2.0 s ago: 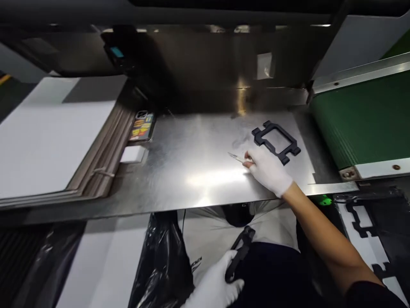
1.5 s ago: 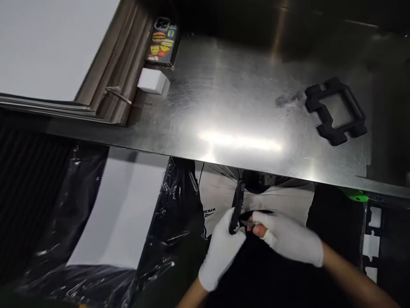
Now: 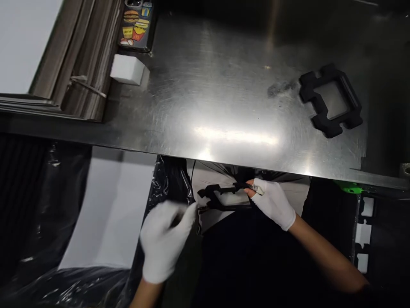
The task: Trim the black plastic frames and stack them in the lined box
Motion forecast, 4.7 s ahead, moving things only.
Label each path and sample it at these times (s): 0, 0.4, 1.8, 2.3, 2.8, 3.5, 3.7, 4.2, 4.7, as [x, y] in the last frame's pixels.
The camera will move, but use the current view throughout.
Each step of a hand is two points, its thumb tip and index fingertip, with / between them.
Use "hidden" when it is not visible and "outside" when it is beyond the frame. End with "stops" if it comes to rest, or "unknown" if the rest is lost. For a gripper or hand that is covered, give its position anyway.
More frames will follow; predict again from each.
black plastic frame: [225, 197] [211, 212] [214, 212] [193, 199] [237, 130] [235, 132] [216, 140] [198, 165] [187, 190]
craft knife: [257, 188] [237, 218] [240, 224] [281, 215] [252, 158] [274, 134] [276, 127] [293, 127] [284, 128]
left hand: [202, 208]/[196, 223] [209, 202]/[216, 211] [238, 224]/[224, 227] [186, 210]/[187, 244] [235, 116]/[238, 145] [229, 117]/[232, 148] [196, 120]/[193, 153] [167, 157]/[168, 185] [210, 230]/[206, 180]
right hand: [243, 190]/[241, 189] [232, 224]/[230, 216] [242, 224]/[246, 230] [283, 210]/[285, 227] [250, 155]/[247, 150] [274, 134]/[270, 132] [272, 133]/[268, 127] [249, 155]/[226, 167] [285, 132]/[282, 124]

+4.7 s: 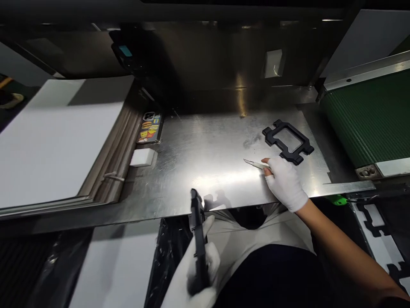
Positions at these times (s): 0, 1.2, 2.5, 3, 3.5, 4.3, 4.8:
black plastic frame: [198, 241] hidden [206, 271] [208, 271] [210, 269] [213, 263] [210, 244]
white sponge block: [142, 157] [190, 198] [213, 230] [216, 234] [217, 231] [221, 224] [213, 264]
right hand: [265, 169]/[261, 163] [180, 217]/[173, 205] [209, 260]/[201, 245] [216, 256]/[206, 240] [216, 254]/[207, 237] [223, 239]/[213, 225] [214, 282]/[202, 267]

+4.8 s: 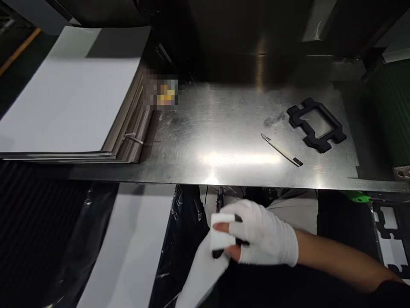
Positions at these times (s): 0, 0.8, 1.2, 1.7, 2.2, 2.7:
black plastic frame: [219, 214] [215, 221] [217, 214] [214, 214] [202, 228] [138, 227]
white sponge block: [222, 232] [219, 218] [216, 249] [215, 244] [234, 205] [249, 174]
left hand: [232, 247]/[231, 229] [227, 244]/[225, 237] [227, 243]/[228, 235] [225, 246]/[225, 238] [203, 269]/[209, 254] [126, 237]/[112, 235]
right hand: [223, 247]/[212, 233] [218, 245]/[209, 233] [219, 246]/[210, 235] [217, 245]/[205, 235] [224, 221]/[220, 210] [245, 182]/[242, 169]

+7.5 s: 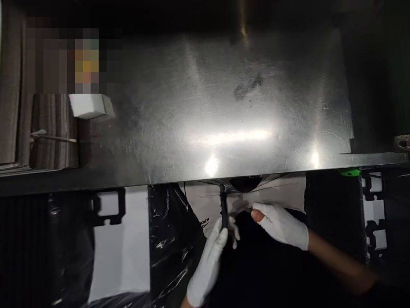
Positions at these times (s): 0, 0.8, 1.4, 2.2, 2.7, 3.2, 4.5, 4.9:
black plastic frame: [224, 211] [220, 215] [220, 217] [222, 218] [224, 219] [226, 221] [173, 226] [217, 159]
craft knife: [255, 210] [246, 229] [245, 229] [246, 221] [241, 226] [258, 212] [262, 213] [253, 167]
left hand: [229, 226]/[235, 226] [240, 229]/[232, 235] [240, 235]/[232, 244] [216, 219]/[227, 233] unknown
right hand: [248, 213]/[258, 226] [244, 227]/[250, 236] [243, 228]/[249, 240] [245, 227]/[235, 220] [242, 227]/[226, 215] [255, 214]/[249, 218] [261, 215]/[262, 220] [256, 172]/[251, 161]

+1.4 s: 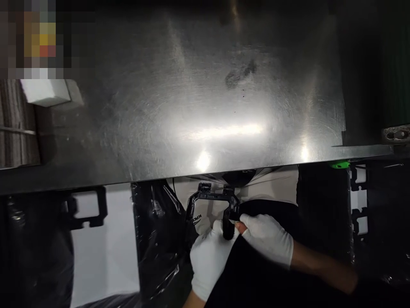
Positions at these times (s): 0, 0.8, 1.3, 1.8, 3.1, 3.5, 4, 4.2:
black plastic frame: [213, 214] [215, 214] [217, 216] [219, 217] [158, 227] [208, 151] [216, 151] [217, 150]
craft knife: [239, 224] [239, 216] [235, 221] [251, 207] [256, 207] [247, 161] [235, 158] [234, 158]
left hand: [233, 231]/[226, 240] [208, 216]/[220, 230] unknown
right hand: [237, 224]/[243, 235] [239, 222]/[228, 216] [235, 222]/[218, 211] [249, 209]/[243, 213] [255, 210]/[256, 214] [250, 166]/[244, 155] [241, 159]/[240, 158] [243, 154]/[241, 154]

